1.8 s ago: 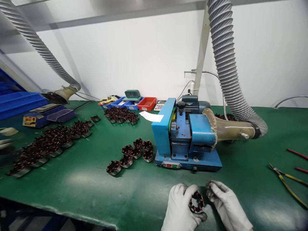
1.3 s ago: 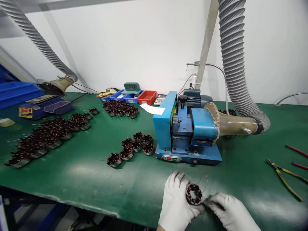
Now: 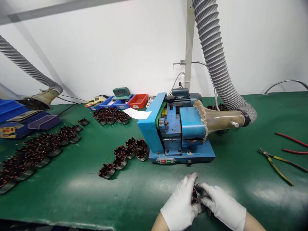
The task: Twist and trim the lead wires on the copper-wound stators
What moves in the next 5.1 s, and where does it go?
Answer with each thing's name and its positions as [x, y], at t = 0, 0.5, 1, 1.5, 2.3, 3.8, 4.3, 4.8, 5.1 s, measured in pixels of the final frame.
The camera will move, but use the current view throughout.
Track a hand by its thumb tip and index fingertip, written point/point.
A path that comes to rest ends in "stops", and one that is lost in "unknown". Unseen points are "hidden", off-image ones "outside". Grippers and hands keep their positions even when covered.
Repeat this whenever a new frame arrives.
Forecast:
copper-wound stator: [196, 194] [197, 195] [199, 194] [199, 193] [198, 194] [193, 198] [195, 199] [193, 202] [190, 202]
left hand: [195, 209]/[198, 175] [196, 200]/[199, 193] [196, 196]/[201, 191] [196, 193]/[202, 192] [194, 197]/[203, 190] unknown
right hand: [202, 198]/[193, 191] [201, 190]/[204, 199] [202, 187]/[202, 196] [209, 187]/[206, 184] [204, 192]/[200, 195] [208, 194]/[201, 191] [209, 198]/[203, 200] [200, 191]/[197, 196] [208, 203]/[201, 204]

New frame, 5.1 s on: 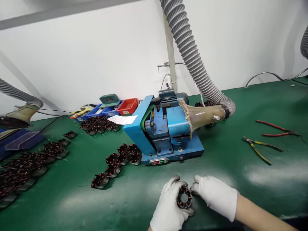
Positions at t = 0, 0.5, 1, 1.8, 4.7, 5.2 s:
copper-wound stator: [184, 197] [192, 195] [190, 192] [191, 193] hidden hidden
copper-wound stator: [100, 181] [100, 181] [100, 181] [100, 181] [99, 183] [127, 195]
yellow-handled cutting pliers: [257, 147] [248, 165] [236, 186] [213, 212] hidden hidden
left hand: [186, 212]/[187, 187] [191, 199]/[197, 192] [191, 193]/[196, 196] [190, 193]/[195, 196] [117, 190]/[104, 181] [128, 196]/[128, 195]

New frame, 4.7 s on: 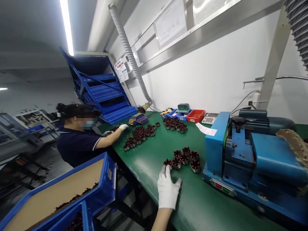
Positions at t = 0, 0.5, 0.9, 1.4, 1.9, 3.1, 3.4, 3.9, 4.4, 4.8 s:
copper-wound stator: [167, 165] [182, 190] outside outside outside outside outside outside outside outside
left hand: [177, 180]/[171, 166] [183, 192]/[184, 191] unknown

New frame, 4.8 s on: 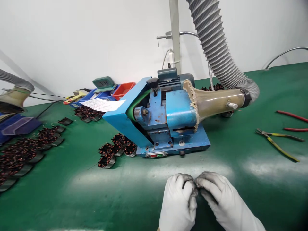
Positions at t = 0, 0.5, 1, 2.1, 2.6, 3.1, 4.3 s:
copper-wound stator: [192, 189] [183, 189] [186, 192] [183, 197] [185, 195] [188, 192] [201, 191]
left hand: [190, 195]/[197, 190] [185, 198]/[183, 173] [189, 207]/[183, 179] [199, 224]/[196, 214] [194, 218]/[190, 215] [196, 215]/[202, 213] [200, 198]/[205, 191]
right hand: [206, 189]/[197, 183] [198, 187]/[192, 187] [210, 195]/[195, 193] [203, 198]/[199, 204] [206, 205]/[202, 214] [202, 193]/[200, 202] unknown

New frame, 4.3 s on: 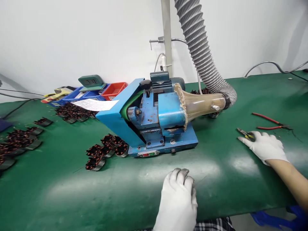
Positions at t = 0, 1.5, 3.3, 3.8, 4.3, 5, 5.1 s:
copper-wound stator: [191, 187] [192, 194] [214, 123] stops
copper-wound stator: [95, 164] [95, 164] [95, 164] [93, 168] [169, 189] [176, 189] [175, 190]
yellow-handled cutting pliers: hidden [210, 205] hidden hidden [235, 152] stops
left hand: [188, 190]/[192, 184] [185, 196]/[193, 195] unknown

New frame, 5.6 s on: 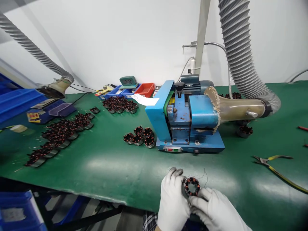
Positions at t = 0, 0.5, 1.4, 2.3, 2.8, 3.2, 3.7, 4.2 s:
copper-wound stator: [192, 187] [192, 189] [191, 189] [199, 190] stops
left hand: [189, 194]/[186, 178] [197, 191]/[190, 175] [196, 202]/[189, 168] [196, 190]/[202, 188] [199, 187]/[205, 188] stops
right hand: [194, 208]/[189, 207] [206, 193]/[202, 195] [204, 195]/[190, 182] [203, 181]/[208, 194] [209, 185]/[205, 186] [221, 179]/[219, 177] [218, 183]/[215, 187] [214, 188]/[206, 183]

